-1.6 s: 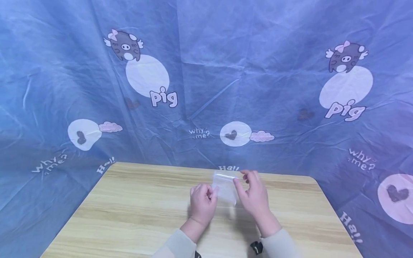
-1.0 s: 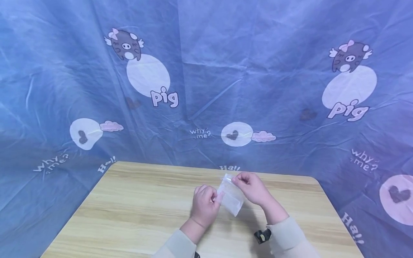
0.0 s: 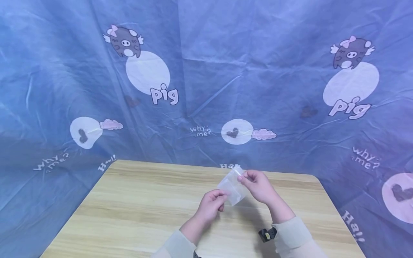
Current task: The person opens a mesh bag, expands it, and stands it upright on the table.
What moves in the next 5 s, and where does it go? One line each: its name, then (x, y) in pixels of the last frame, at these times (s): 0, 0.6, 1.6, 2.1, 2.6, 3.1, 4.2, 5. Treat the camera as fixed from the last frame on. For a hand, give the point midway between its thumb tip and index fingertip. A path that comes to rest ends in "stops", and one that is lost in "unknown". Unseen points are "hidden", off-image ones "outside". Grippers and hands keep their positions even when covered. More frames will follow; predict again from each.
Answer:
small translucent bag: (233, 186) (234, 182) (230, 186) (231, 187) (231, 187) (233, 187) (228, 198) (224, 200)
left hand: (233, 198) (223, 195) (221, 192) (226, 204) (232, 204) (220, 190) (226, 202) (223, 204)
right hand: (244, 182) (245, 179) (241, 182) (242, 182) (242, 182) (241, 185) (237, 200) (232, 204)

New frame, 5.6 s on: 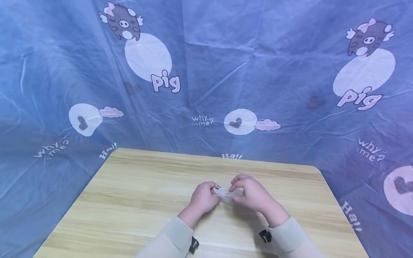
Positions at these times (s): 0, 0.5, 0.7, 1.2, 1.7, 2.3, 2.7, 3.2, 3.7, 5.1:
small translucent bag: (225, 194) (231, 179) (231, 178) (230, 179) (231, 177) (230, 178) (231, 179) (230, 177) (231, 177) (231, 180)
left hand: (224, 196) (226, 191) (227, 186) (225, 183) (227, 185) (223, 177) (221, 177) (212, 175) (232, 192) (227, 183)
right hand: (235, 199) (243, 180) (244, 178) (245, 177) (244, 176) (244, 178) (244, 179) (245, 178) (245, 177) (241, 183)

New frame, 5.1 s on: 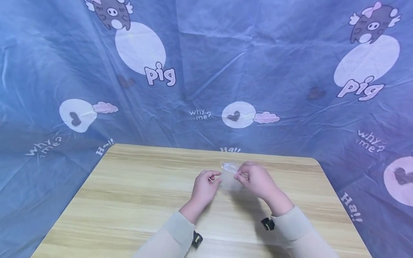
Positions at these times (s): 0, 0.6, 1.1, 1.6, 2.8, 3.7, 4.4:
small translucent bag: (230, 176) (228, 185) (226, 186) (225, 191) (227, 179) (226, 184) (226, 186)
left hand: (226, 178) (226, 187) (224, 189) (219, 190) (218, 179) (225, 188) (224, 190)
right hand: (240, 178) (239, 187) (236, 190) (236, 197) (244, 178) (237, 188) (236, 190)

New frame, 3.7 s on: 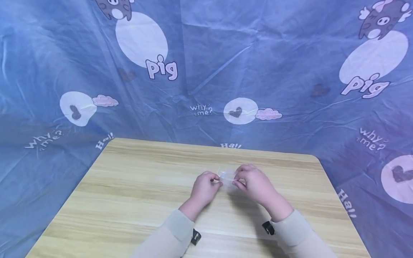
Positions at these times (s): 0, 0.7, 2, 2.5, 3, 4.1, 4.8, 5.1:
small translucent bag: (227, 181) (227, 182) (231, 173) (232, 172) (230, 172) (228, 184) stops
right hand: (239, 185) (237, 186) (246, 172) (248, 167) (247, 167) (238, 188) stops

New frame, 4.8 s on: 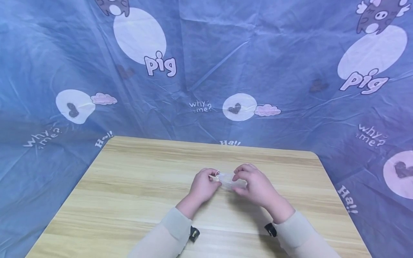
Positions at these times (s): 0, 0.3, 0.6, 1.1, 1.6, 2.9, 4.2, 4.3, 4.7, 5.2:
small translucent bag: (226, 181) (226, 180) (233, 168) (234, 165) (234, 164) (235, 170) (233, 170) (232, 170) (229, 173) (227, 179)
left hand: (224, 180) (222, 180) (223, 181) (236, 184) (234, 182) (225, 171) (222, 170) (223, 171) (224, 175) (222, 184)
right hand: (238, 187) (240, 186) (251, 166) (255, 160) (253, 162) (253, 166) (249, 167) (248, 168) (241, 176) (239, 185)

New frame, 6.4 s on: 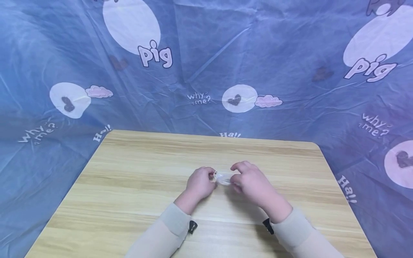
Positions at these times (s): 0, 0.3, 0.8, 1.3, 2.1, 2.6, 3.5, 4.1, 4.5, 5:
small translucent bag: (224, 178) (230, 167) (230, 164) (237, 155) (232, 169) (230, 176) (228, 177) (229, 175) (232, 164) (230, 163)
left hand: (220, 180) (222, 176) (220, 164) (211, 158) (226, 172) (226, 179) (225, 180) (223, 177) (225, 176) (229, 174)
right hand: (236, 184) (244, 169) (246, 167) (255, 157) (243, 171) (243, 176) (240, 178) (242, 173) (251, 163) (252, 162)

